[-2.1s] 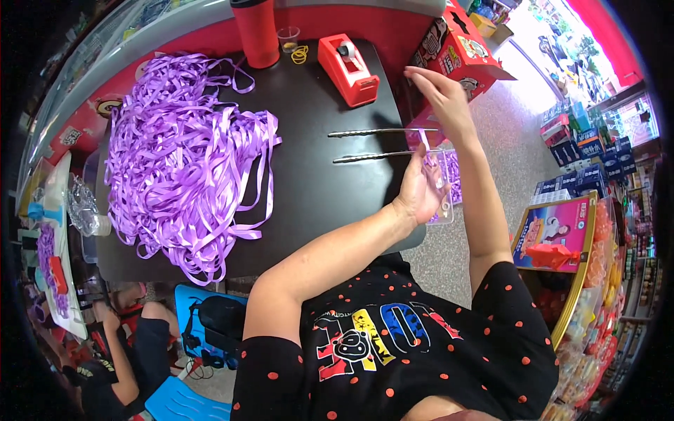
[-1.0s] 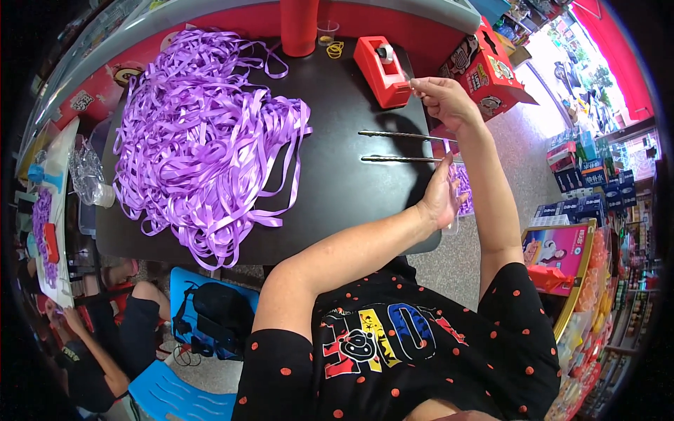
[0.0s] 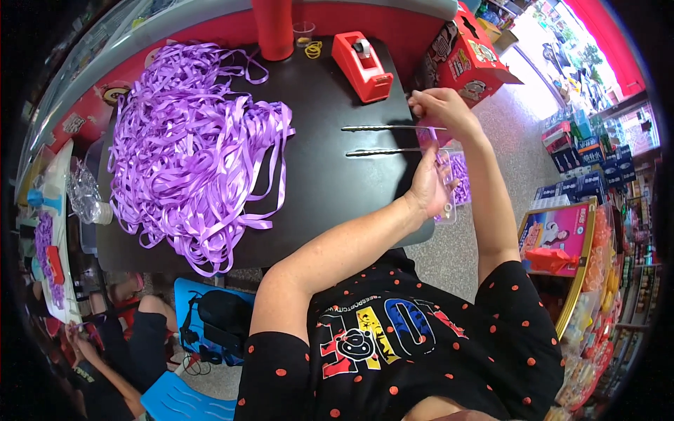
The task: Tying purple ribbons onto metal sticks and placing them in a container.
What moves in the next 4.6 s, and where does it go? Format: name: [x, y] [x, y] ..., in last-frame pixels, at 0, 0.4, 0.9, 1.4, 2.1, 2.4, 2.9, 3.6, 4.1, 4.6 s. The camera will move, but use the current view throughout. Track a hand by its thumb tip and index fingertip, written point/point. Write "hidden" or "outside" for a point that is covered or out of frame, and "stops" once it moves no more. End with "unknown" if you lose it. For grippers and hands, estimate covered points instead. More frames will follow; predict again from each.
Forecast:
small piece of clear tape: [422, 123] [449, 158] hidden hidden hidden hidden hidden hidden hidden hidden
left hand: [432, 141]/[447, 146] [446, 156]/[444, 145] [445, 162]/[440, 148] [447, 166]/[440, 151] [449, 165]/[440, 145] [451, 167]/[440, 147] [450, 167]/[439, 148] [446, 167]/[440, 153] [447, 171]/[435, 151] [448, 179]/[433, 146]
right hand: [414, 97]/[412, 105] [454, 162]/[450, 163] [449, 171]/[447, 172] [455, 179]/[449, 175] [438, 132]/[435, 138] [433, 136]/[435, 142] [431, 141]/[432, 140] [427, 140]/[411, 140] [432, 139]/[429, 142] [446, 139]/[438, 142]

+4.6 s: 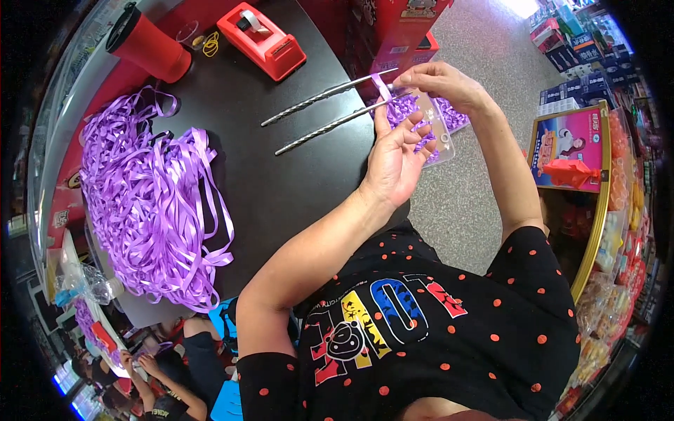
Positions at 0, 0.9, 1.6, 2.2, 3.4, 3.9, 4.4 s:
short purple ribbon: [382, 88] [384, 92] [382, 94] [409, 63] hidden hidden hidden
left hand: [415, 136]/[390, 95] [406, 130]/[401, 100] [410, 127]/[400, 97] [437, 87]/[418, 69] [332, 219]/[332, 201] [310, 217]/[314, 203] [322, 224]/[316, 208]
right hand: [404, 81]/[396, 85] [372, 97]/[364, 98] [393, 85]/[368, 82] [432, 42]/[419, 29] [434, 78]/[425, 82] [407, 141]/[403, 146] [381, 188]/[378, 190]

